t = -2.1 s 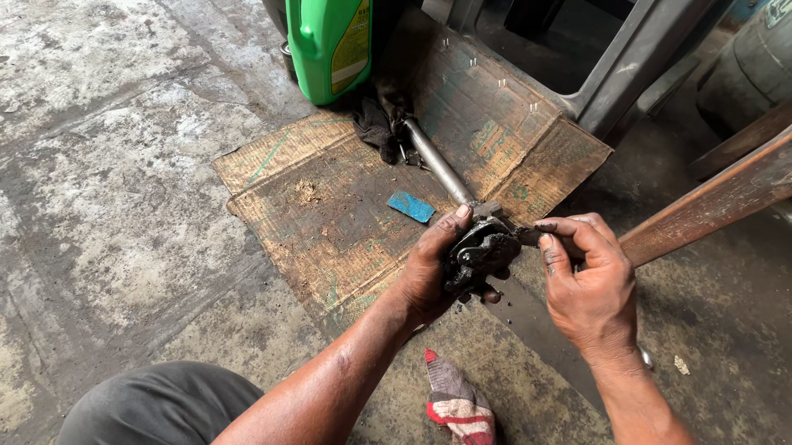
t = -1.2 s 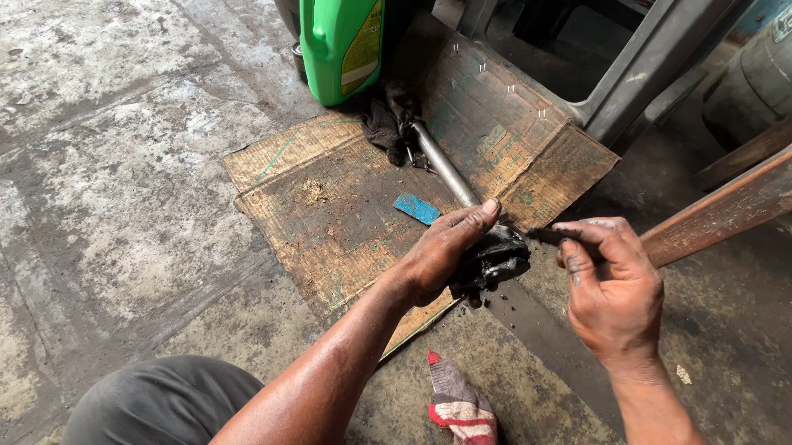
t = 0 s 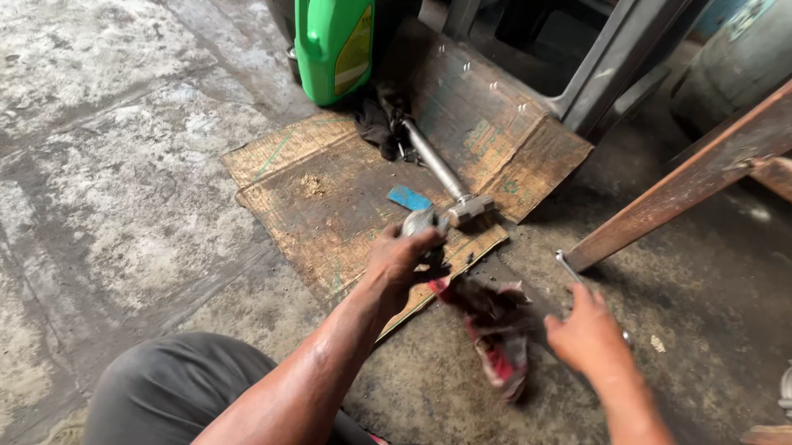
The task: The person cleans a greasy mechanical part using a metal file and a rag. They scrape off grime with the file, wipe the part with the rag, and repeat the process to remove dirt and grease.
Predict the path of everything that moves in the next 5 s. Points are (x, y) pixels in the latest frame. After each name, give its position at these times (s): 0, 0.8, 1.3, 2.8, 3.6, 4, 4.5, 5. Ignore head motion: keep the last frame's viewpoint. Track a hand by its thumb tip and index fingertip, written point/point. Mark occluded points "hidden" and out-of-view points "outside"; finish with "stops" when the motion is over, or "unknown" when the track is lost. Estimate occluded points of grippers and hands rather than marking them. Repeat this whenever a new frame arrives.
greasy metal mechanical part: (424, 230) (455, 228) (497, 248) (651, 281) (528, 298) (514, 279) (499, 275) (475, 277)
red and grey checkered rag: (493, 331) (530, 277) (498, 297) (578, 322) (546, 302) (525, 291) (509, 267) (483, 265)
left hand: (439, 234)/(424, 226) (475, 256)/(436, 191) (503, 312)/(502, 215) (515, 334)/(537, 341) (518, 283)/(537, 276) (488, 259)/(525, 282) (484, 242)/(495, 260) (471, 247)/(485, 254)
right hand: (542, 313)/(565, 279) (590, 259)/(568, 265) (488, 299)/(530, 227) (721, 276)/(639, 221) (573, 243)/(544, 264) (571, 239)/(535, 253) (518, 283)/(505, 245) (483, 305)/(486, 257)

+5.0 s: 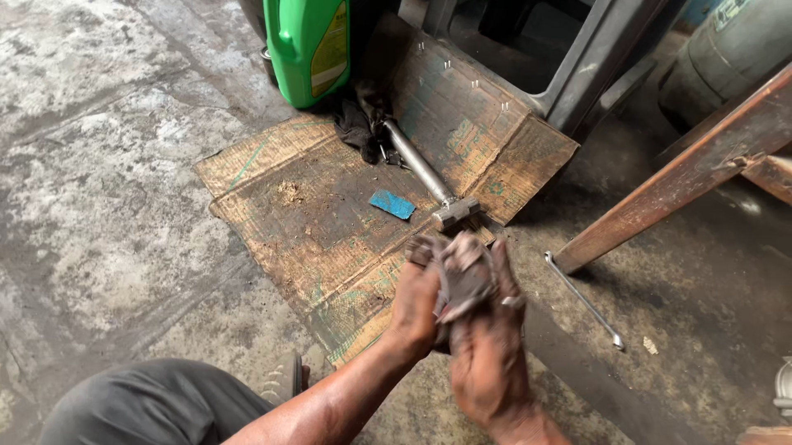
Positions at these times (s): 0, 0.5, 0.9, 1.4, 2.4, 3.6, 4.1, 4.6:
greasy metal mechanical part: (460, 287) (501, 292) (462, 253) (492, 269) (494, 304) (506, 278) (458, 260) hidden
red and grey checkered rag: (462, 278) (498, 299) (577, 248) (486, 269) (485, 264) (496, 283) (458, 243) (474, 267)
left hand: (458, 255)/(473, 261) (493, 290)/(484, 306) (425, 240)/(441, 238) (471, 254)/(474, 276) (469, 260)/(482, 268) (483, 273)/(499, 284) (432, 216)/(458, 234) (470, 259)/(482, 270)
right hand: (467, 317)/(470, 266) (530, 275)/(499, 279) (655, 275)/(634, 241) (528, 263)/(493, 235) (537, 268)/(514, 209) (554, 258)/(520, 225) (475, 325)/(459, 276) (492, 300)/(497, 249)

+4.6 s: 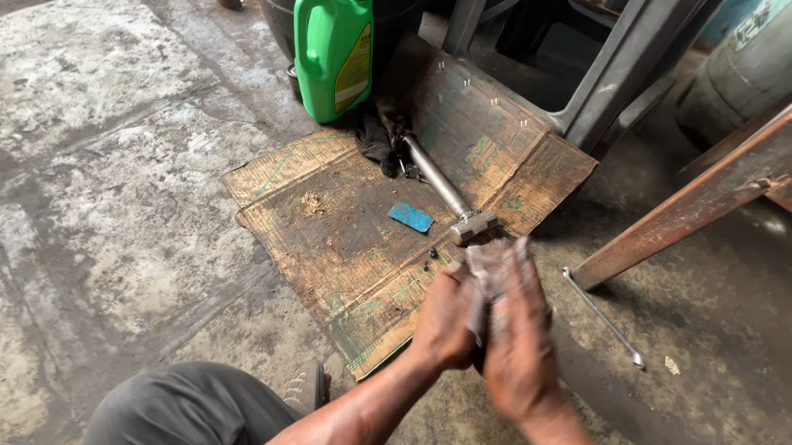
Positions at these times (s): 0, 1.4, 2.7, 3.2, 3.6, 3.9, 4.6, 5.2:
greasy metal mechanical part: hidden (525, 295) (503, 284) (478, 272) (449, 245) (438, 233) (424, 228) (424, 228)
red and grey checkered rag: (488, 274) (558, 278) (482, 293) (524, 315) (444, 289) (445, 284) (433, 284) (437, 289)
short flat metal file: (528, 345) (528, 345) (528, 345) (528, 345) (528, 345) (514, 343) (452, 306) (490, 305)
left hand: (484, 266)/(494, 278) (505, 279)/(514, 268) (482, 248)/(495, 245) (463, 235)/(476, 239) (434, 225)/(455, 230) (420, 219)/(453, 226) (386, 219)/(433, 234) (381, 208)/(444, 210)
right hand: (506, 307)/(512, 258) (613, 278)/(599, 255) (515, 310)/(526, 284) (597, 291)/(578, 295) (542, 328)/(547, 316) (516, 355)/(524, 347) (446, 347)/(445, 311) (510, 317)/(488, 319)

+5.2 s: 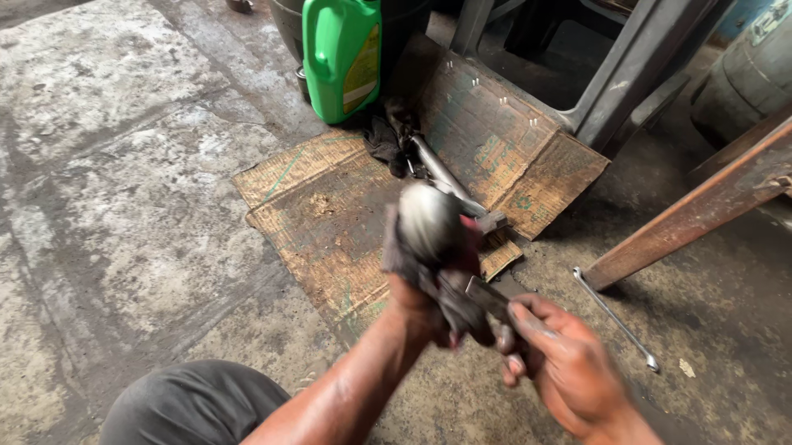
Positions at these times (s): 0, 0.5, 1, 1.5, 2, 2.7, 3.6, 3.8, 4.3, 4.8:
greasy metal mechanical part: (429, 222) (395, 209) (438, 219) (440, 225) (507, 289) (494, 288) (473, 216) (479, 238) (542, 297) (539, 303)
red and grey checkered rag: (443, 284) (433, 274) (417, 252) (434, 276) (471, 313) (468, 278) (509, 288) (550, 301) (539, 324) (547, 335)
short flat metal file: (491, 300) (495, 304) (451, 308) (561, 289) (581, 288) (539, 289) (523, 334) (520, 342) stops
left hand: (386, 204)/(449, 204) (375, 205)/(436, 205) (395, 230)/(418, 230) (394, 209)/(441, 200) (485, 264)/(503, 267) (482, 257)/(488, 270) (430, 196)/(508, 210) (415, 203)/(501, 214) (510, 269)/(517, 272) (506, 271)/(529, 288)
right hand: (518, 311)/(496, 314) (503, 315)/(492, 314) (441, 348)/(446, 327) (586, 320)/(553, 301) (575, 300)/(586, 267) (547, 306)/(553, 286) (565, 291)/(531, 298) (646, 275)/(592, 262) (579, 235)/(564, 239) (584, 240)/(574, 242)

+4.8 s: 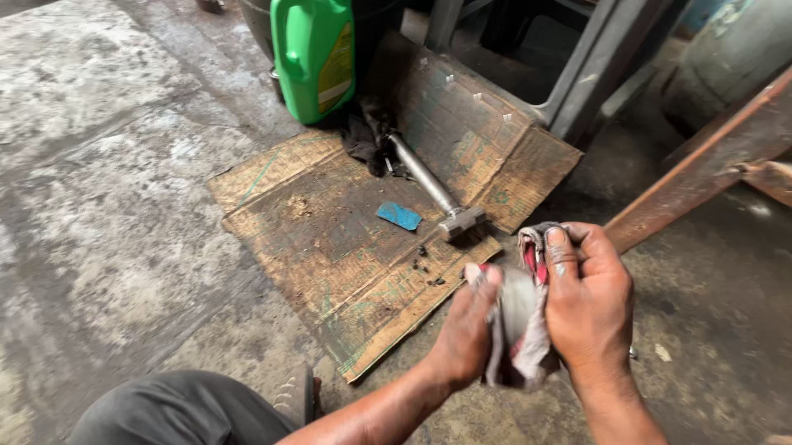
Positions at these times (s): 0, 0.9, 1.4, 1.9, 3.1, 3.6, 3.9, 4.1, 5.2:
greasy metal mechanical part: (517, 303) (447, 252) (446, 252) (455, 272) (416, 262) (471, 290) (443, 258) (439, 256) (413, 244)
red and grey checkered rag: (526, 334) (464, 273) (463, 276) (492, 269) (454, 250) (526, 275) (524, 291) (475, 257) (472, 275)
left hand: (485, 272)/(508, 288) (420, 236)/(458, 253) (420, 237)/(465, 238) (408, 219)/(475, 227) (374, 229)/(445, 244) (423, 238)/(496, 281) (383, 219)/(458, 222) (410, 227)/(491, 233) (351, 218)/(423, 213)
right hand: (558, 240)/(550, 242) (455, 303)/(465, 304) (461, 320)/(462, 306) (512, 311)/(503, 265) (445, 388)/(464, 279) (584, 253)/(554, 252) (582, 293)/(554, 259) (461, 316)/(472, 257) (498, 299)/(494, 285)

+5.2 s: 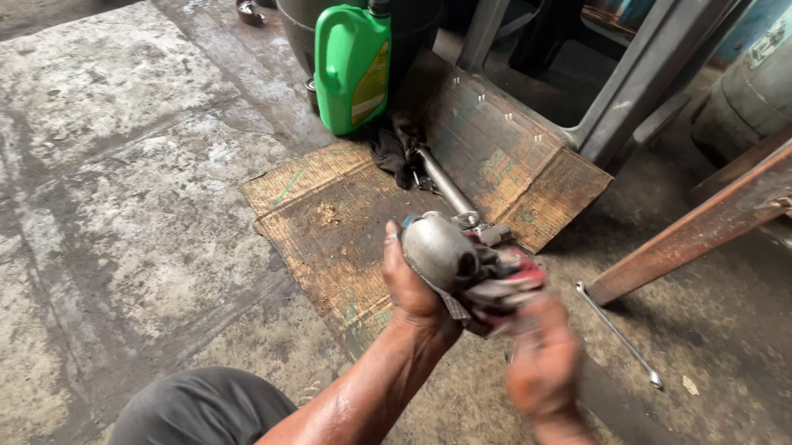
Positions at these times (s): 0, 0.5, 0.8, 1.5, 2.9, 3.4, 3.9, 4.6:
greasy metal mechanical part: (441, 251) (451, 262) (482, 268) (592, 273) (538, 279) (463, 234) (454, 228) (460, 225)
red and grey checkered rag: (497, 284) (492, 282) (515, 308) (508, 294) (508, 309) (482, 277) stops
short flat metal file: (532, 345) (532, 345) (532, 345) (532, 345) (532, 345) (532, 345) (532, 345) (538, 300)
left hand: (381, 223)/(451, 221) (396, 228)/(478, 227) (445, 222)/(503, 242) (500, 261)/(509, 253) (527, 287)/(533, 267) (416, 219)/(465, 213) (399, 217)/(475, 214) (405, 220)/(486, 215)
right hand: (522, 310)/(517, 296) (502, 307)/(488, 293) (516, 330)/(540, 255) (571, 288)/(569, 259) (575, 267)/(528, 269) (547, 316)/(557, 322) (529, 327)/(551, 320) (515, 292)/(520, 294)

